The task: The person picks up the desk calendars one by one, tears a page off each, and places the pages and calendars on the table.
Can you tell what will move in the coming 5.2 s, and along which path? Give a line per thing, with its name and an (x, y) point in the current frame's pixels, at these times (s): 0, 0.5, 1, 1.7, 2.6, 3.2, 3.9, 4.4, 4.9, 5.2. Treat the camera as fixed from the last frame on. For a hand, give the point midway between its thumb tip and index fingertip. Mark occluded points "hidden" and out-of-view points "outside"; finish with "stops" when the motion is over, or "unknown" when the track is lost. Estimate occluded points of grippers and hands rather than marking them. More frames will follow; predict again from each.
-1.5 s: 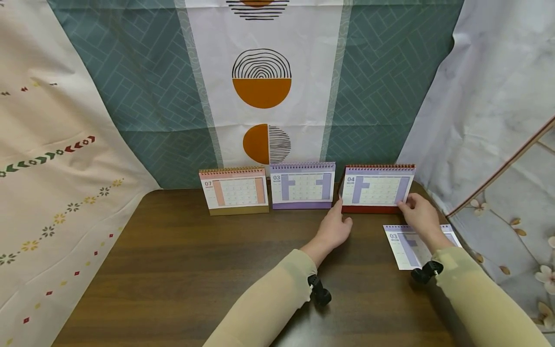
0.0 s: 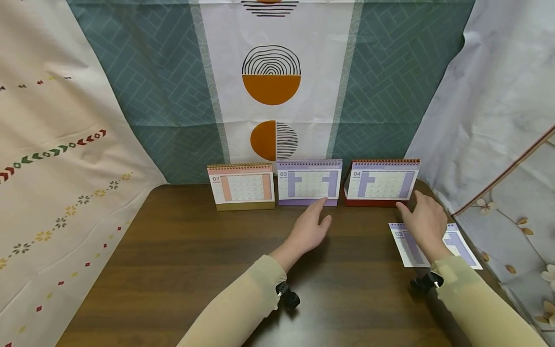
desk calendar with purple base: (309, 182) (309, 182) (309, 182) (309, 182) (309, 182) (311, 182) (314, 190) (310, 196) (308, 201) (306, 200)
left hand: (325, 207) (310, 206) (294, 201) (283, 197) (284, 197) (283, 198) (283, 203) (279, 209) (276, 212) (275, 213)
right hand: (407, 198) (398, 198) (381, 197) (351, 197) (335, 197) (334, 196) (337, 204) (337, 209) stops

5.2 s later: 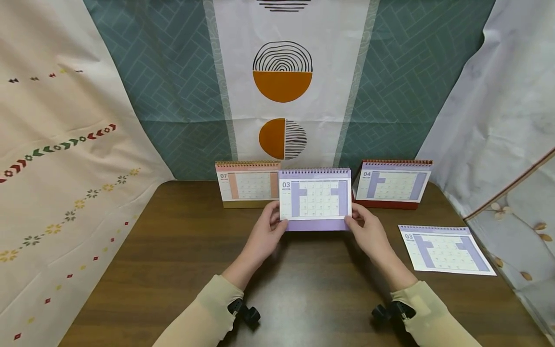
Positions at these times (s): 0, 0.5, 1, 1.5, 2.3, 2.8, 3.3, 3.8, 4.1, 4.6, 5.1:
desk calendar with purple base: (315, 200) (309, 193) (305, 191) (299, 186) (301, 187) (301, 187) (303, 189) (303, 191) (304, 192) stops
left hand: (283, 212) (275, 206) (272, 208) (267, 206) (269, 208) (270, 208) (271, 210) (273, 211) stops
right hand: (344, 211) (342, 205) (340, 201) (335, 194) (336, 193) stops

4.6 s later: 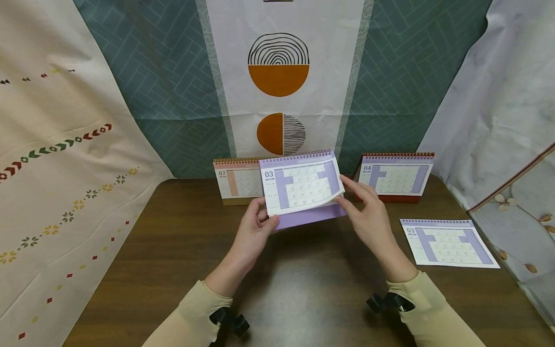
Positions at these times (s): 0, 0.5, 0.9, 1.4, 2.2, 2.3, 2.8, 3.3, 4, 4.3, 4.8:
right hand: (336, 188) (338, 188) (338, 189) (335, 194) (346, 194) (345, 195) (339, 190) (337, 190) (336, 192) (336, 191) (340, 194)

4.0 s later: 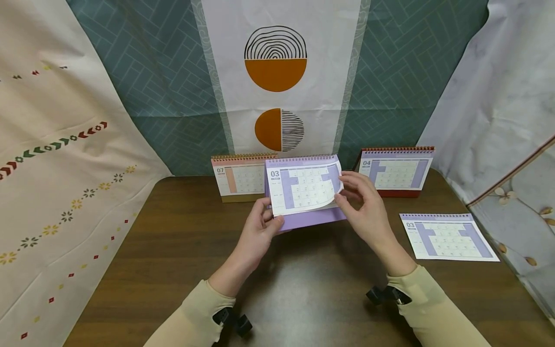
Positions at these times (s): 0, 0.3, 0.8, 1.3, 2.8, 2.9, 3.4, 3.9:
purple and white March calendar page: (305, 186) (305, 186) (306, 186) (306, 186) (306, 184) (309, 174) (316, 179) (306, 183)
right hand: (335, 188) (335, 188) (339, 190) (338, 190) (337, 187) (339, 189) (332, 193) (306, 196)

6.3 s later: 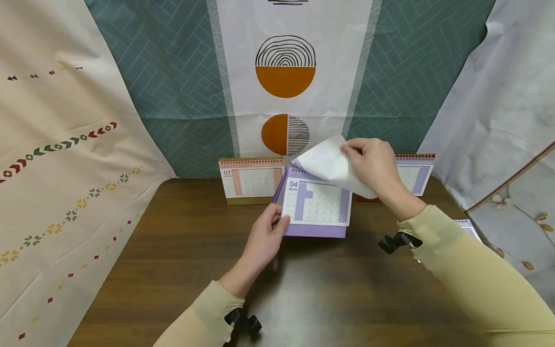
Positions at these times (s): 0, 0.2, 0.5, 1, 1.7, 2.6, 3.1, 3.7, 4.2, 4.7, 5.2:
desk calendar with purple base: (316, 201) (315, 202) (318, 204) (320, 204) (327, 204) (329, 204) (330, 203) (317, 204) (317, 201) (320, 199) (321, 196)
purple and white March calendar page: (332, 164) (341, 161) (351, 161) (374, 153) (406, 148) (406, 149) (407, 147) (448, 147) (464, 177) (458, 193) (447, 204)
right hand: (341, 146) (349, 139) (361, 137) (390, 129) (431, 126) (429, 130) (429, 127) (481, 124) (485, 152) (469, 183) (459, 199)

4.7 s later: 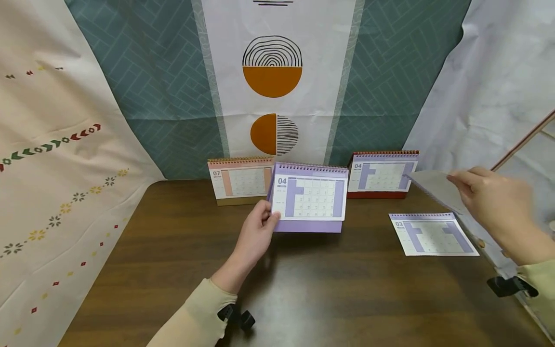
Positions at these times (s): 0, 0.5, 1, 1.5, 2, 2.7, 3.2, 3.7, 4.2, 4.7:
desk calendar with purple base: (309, 198) (311, 194) (314, 192) (316, 192) (317, 192) (318, 193) stops
purple and white March calendar page: (441, 188) (430, 199) (424, 224) (427, 230) (433, 238) (440, 242) stops
left hand: (276, 215) (279, 211) (282, 208) (284, 207) (285, 207) (289, 208) (289, 208) (286, 206) stops
right hand: (450, 179) (441, 194) (420, 225) (413, 250) (400, 230) (349, 200) (346, 205) stops

